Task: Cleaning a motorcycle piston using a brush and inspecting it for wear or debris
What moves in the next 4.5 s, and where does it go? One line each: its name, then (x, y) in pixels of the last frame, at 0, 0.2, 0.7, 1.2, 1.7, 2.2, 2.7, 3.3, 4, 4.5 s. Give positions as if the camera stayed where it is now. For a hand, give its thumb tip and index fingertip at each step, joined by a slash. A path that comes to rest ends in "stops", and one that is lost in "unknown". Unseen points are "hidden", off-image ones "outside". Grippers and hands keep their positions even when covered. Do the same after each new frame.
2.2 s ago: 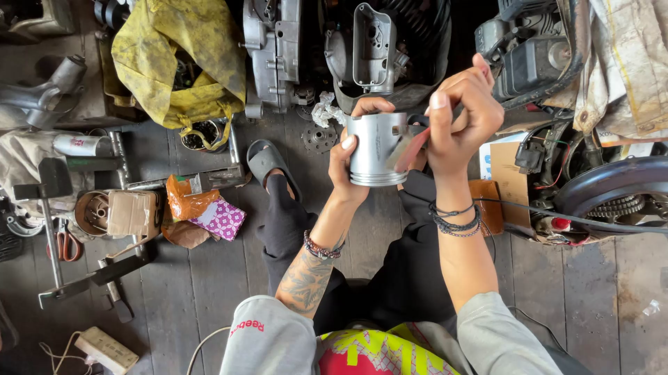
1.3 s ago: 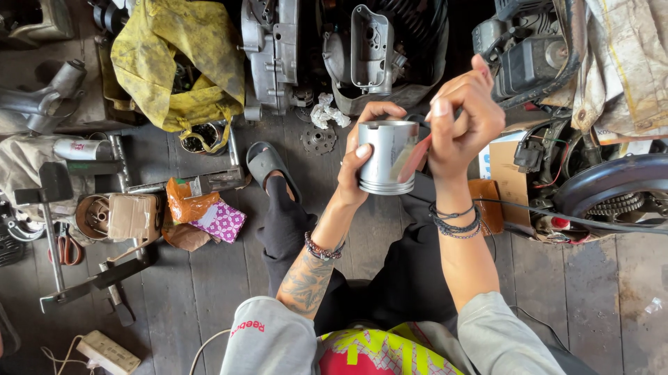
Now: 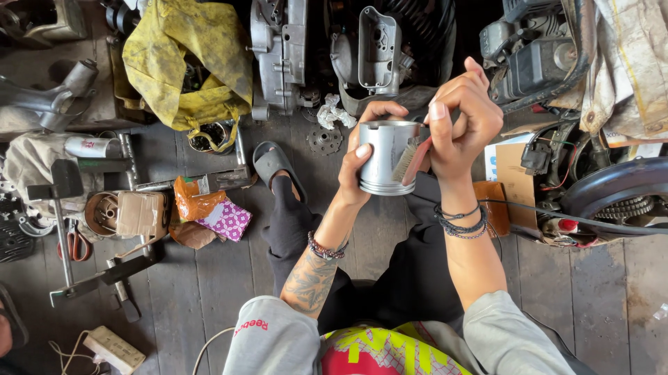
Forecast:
red-handled wire brush: (424, 149) (427, 141) (430, 135) (424, 139) (424, 145) (423, 150) (424, 144) (422, 150) (421, 147) (415, 159)
left hand: (366, 153)/(402, 113) (367, 153)/(403, 113) (366, 153)/(402, 113) (353, 149)/(392, 109) (366, 153)/(401, 112) (363, 152)/(400, 110) stops
right hand: (434, 101)/(435, 127) (438, 92)/(437, 117) (446, 90)/(445, 112) (442, 89)/(444, 114) (441, 97)/(441, 121) (436, 100)/(433, 128) (441, 94)/(436, 121) (436, 99)/(433, 128) (437, 98)/(435, 127) (429, 107)/(429, 133)

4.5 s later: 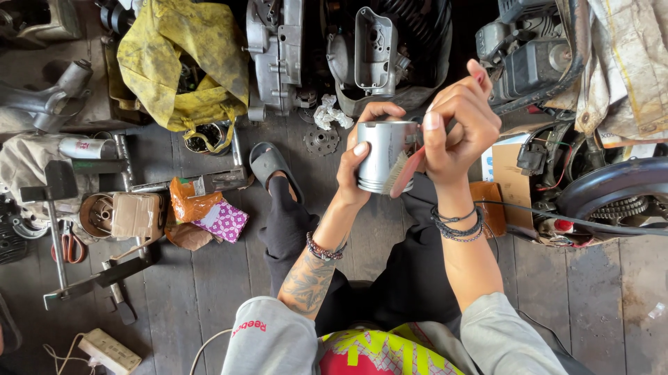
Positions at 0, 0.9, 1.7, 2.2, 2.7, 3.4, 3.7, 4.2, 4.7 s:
red-handled wire brush: (416, 160) (423, 153) (429, 149) (421, 161) (427, 156) (426, 157) (421, 165) stops
right hand: (431, 109)/(430, 134) (441, 102)/(436, 129) (450, 99)/(446, 127) (439, 109)/(438, 136) (444, 107)/(441, 134) (442, 106)/(441, 136) (439, 111)/(436, 138) stops

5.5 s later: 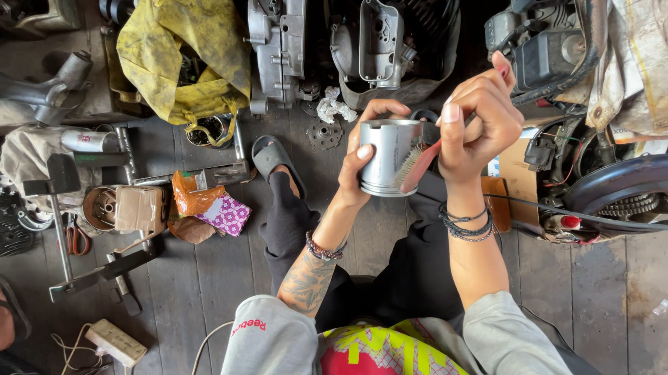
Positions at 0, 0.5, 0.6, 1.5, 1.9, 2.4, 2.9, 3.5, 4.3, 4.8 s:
red-handled wire brush: (430, 154) (424, 161) (426, 159) (434, 165) (443, 160) (435, 173) (440, 163) (436, 162) (434, 161) (425, 169)
left hand: (367, 154)/(403, 113) (367, 155)/(403, 110) (365, 152)/(401, 108) (366, 157)/(405, 116) (363, 155)/(406, 119) (365, 156)/(409, 118) (364, 155)/(407, 117) (359, 151)/(404, 114) (355, 151)/(403, 114) (353, 149)/(401, 113)
right hand: (452, 99)/(446, 132) (443, 107)/(442, 132) (445, 105)/(441, 130) (457, 107)/(451, 131) (465, 104)/(458, 131) (452, 116)/(448, 142) (462, 105)/(457, 131) (459, 104)/(454, 132) (453, 104)/(446, 130) (441, 114)/(438, 138)

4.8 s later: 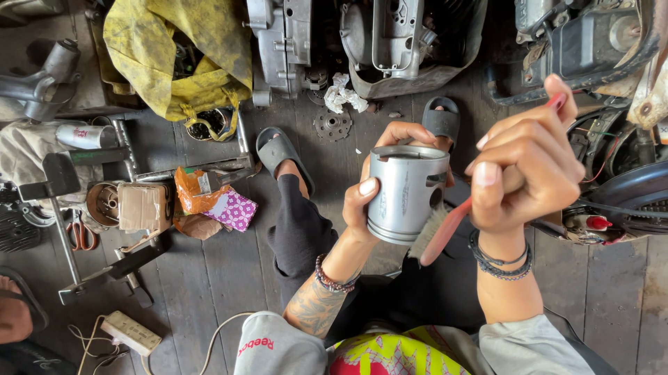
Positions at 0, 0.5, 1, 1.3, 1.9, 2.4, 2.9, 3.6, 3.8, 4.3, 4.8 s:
red-handled wire brush: (457, 216) (452, 226) (459, 213) (453, 221) (460, 209) (457, 217) (466, 204) (467, 201) (459, 212) (464, 200) (456, 207)
right hand: (482, 153)/(474, 175) (474, 167)/(467, 182) (488, 153)/(477, 176) (481, 161)/(471, 180) (488, 148)/(479, 173) (482, 156)/(474, 177) (498, 143)/(485, 164) (498, 141)/(488, 161) (488, 151)/(479, 172) (497, 138)/(485, 161) (484, 146)/(478, 166)

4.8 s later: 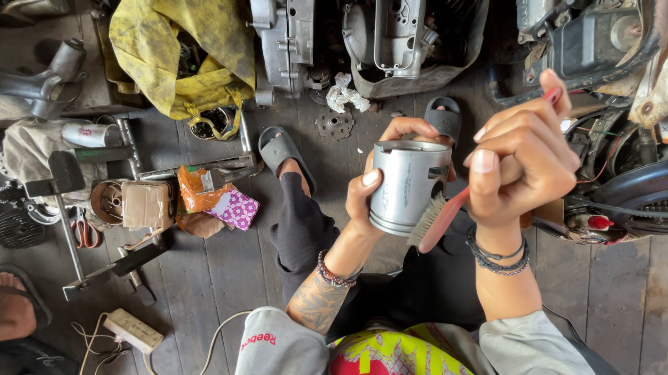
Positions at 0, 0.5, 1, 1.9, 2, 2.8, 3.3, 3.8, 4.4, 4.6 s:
silver motorcycle piston: (408, 187) (408, 184) (411, 182) (420, 183) (419, 182) (415, 174) (408, 180) (416, 171) (412, 167) (415, 165)
red-handled wire brush: (456, 204) (458, 191) (459, 179) (468, 174) (461, 182) (459, 184) (458, 177) (467, 175) (438, 184) (448, 173)
left hand: (373, 178)/(430, 133) (375, 175)/(429, 129) (382, 178)/(431, 128) (398, 185)/(434, 129) (400, 185)/(435, 129) (408, 189)/(423, 96) (386, 185)/(431, 104) (410, 195)/(412, 83) (374, 156)/(435, 111) (382, 159)/(434, 107)
right hand: (483, 144)/(477, 165) (485, 128)/(475, 153) (489, 117)/(483, 147) (501, 110)/(492, 143) (488, 118)/(481, 146) (484, 122)/(479, 147) (483, 116)/(479, 145) (495, 117)/(488, 143) (458, 128)/(463, 148) (477, 111)/(480, 143)

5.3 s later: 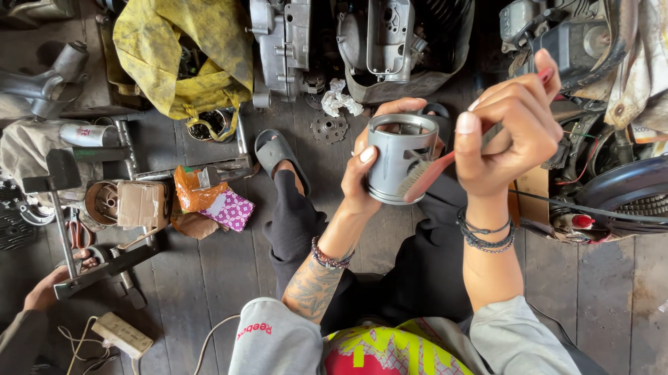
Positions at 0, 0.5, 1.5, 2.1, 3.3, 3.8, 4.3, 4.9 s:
silver motorcycle piston: (401, 158) (394, 158) (385, 164) (394, 169) (402, 156) (376, 147) (381, 149) (394, 145)
red-handled wire brush: (440, 166) (436, 169) (440, 162) (454, 159) (446, 162) (430, 161) (415, 175) (444, 160)
left hand: (371, 155)/(418, 103) (357, 150)/(417, 105) (342, 145)/(411, 118) (357, 154)/(417, 129) (375, 164)/(408, 109) (337, 139)/(385, 95) (343, 144)/(388, 97) (380, 166)/(395, 80)
right hand: (468, 108)/(470, 136) (466, 112)/(459, 133) (467, 105)/(468, 132) (483, 102)/(478, 130) (480, 107)/(478, 133) (453, 105)/(459, 133) (434, 123)/(445, 143) (474, 106)/(474, 132)

